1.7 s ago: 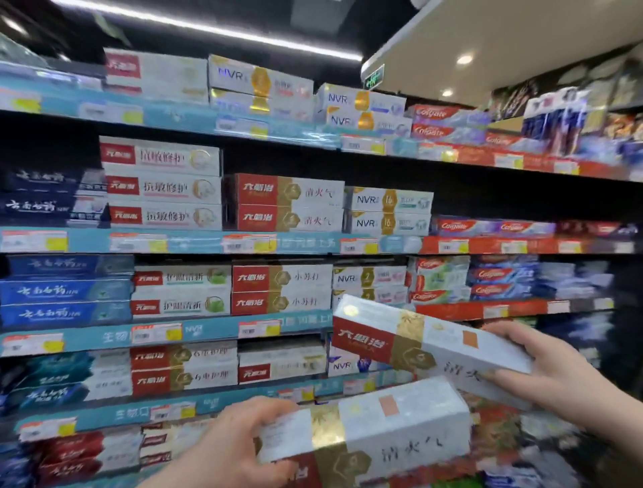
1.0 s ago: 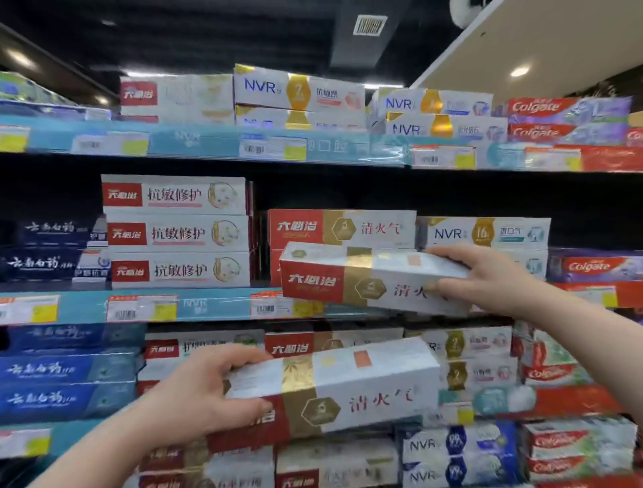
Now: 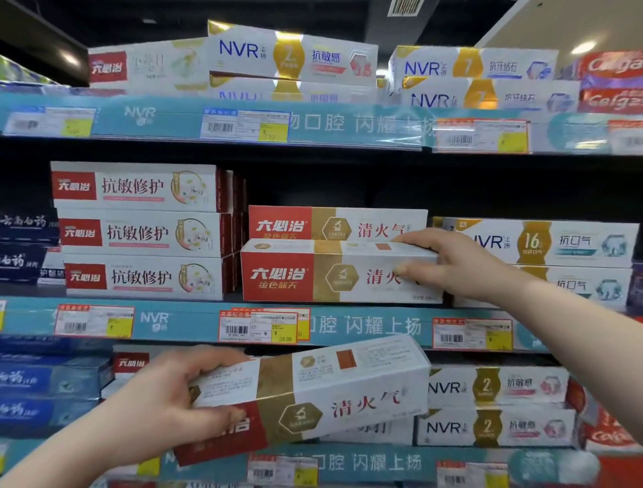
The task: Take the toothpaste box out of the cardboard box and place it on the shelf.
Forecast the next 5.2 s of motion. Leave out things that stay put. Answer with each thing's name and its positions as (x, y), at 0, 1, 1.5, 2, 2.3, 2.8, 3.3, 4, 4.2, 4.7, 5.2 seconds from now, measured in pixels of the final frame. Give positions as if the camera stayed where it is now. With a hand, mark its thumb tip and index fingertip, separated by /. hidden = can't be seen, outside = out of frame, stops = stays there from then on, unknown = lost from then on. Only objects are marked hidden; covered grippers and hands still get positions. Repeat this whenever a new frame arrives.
red, gold and white toothpaste box: (342, 272) (339, 279) (339, 282) stops
red, gold and white toothpaste box: (306, 397) (303, 390) (337, 214) (341, 230) stops
left hand: (238, 420)/(266, 347) (236, 444)/(262, 345) (274, 226)/(286, 193) (304, 218)/(318, 201) (302, 216)/(314, 206) (293, 214)/(301, 198) (282, 257)/(272, 242) (272, 248)/(272, 259) (270, 248)/(270, 257) (274, 254)/(269, 251) (268, 267)/(238, 222)
right hand: (394, 263)/(387, 232) (388, 276)/(386, 240) (458, 259)/(456, 236) (462, 264)/(462, 220) (454, 265)/(453, 220) (421, 265)/(419, 228) (414, 257)/(406, 252) (415, 255)/(411, 275) (416, 255)/(412, 275) (416, 256)/(419, 278) (417, 270)/(426, 250)

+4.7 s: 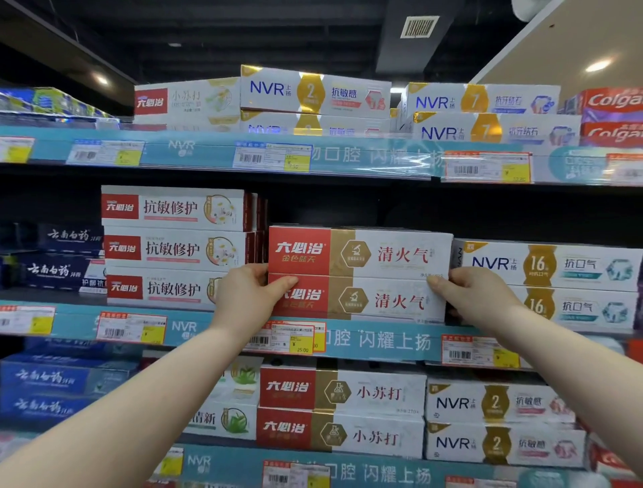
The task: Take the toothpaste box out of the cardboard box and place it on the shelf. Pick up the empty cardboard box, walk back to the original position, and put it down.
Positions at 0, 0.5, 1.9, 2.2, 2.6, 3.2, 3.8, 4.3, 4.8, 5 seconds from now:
left hand: (295, 271)/(290, 267) (291, 283)/(264, 241) unknown
right hand: (427, 275)/(429, 296) (428, 289)/(437, 270) outside outside unknown

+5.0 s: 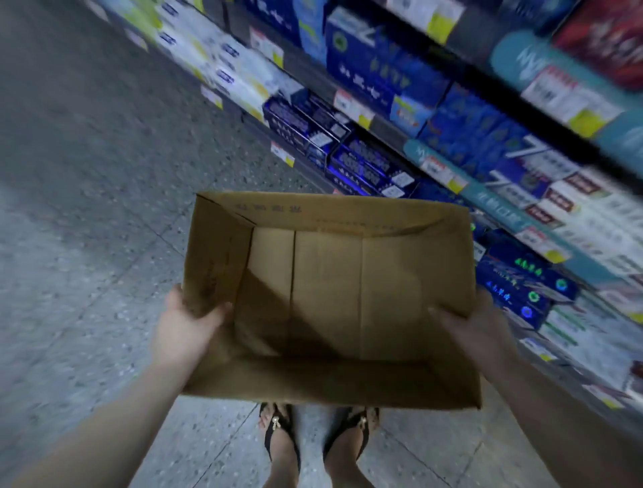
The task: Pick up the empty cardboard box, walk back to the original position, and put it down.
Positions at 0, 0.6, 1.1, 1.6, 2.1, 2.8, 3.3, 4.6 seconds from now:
open brown cardboard box: (332, 300) hidden hidden hidden hidden outside outside outside

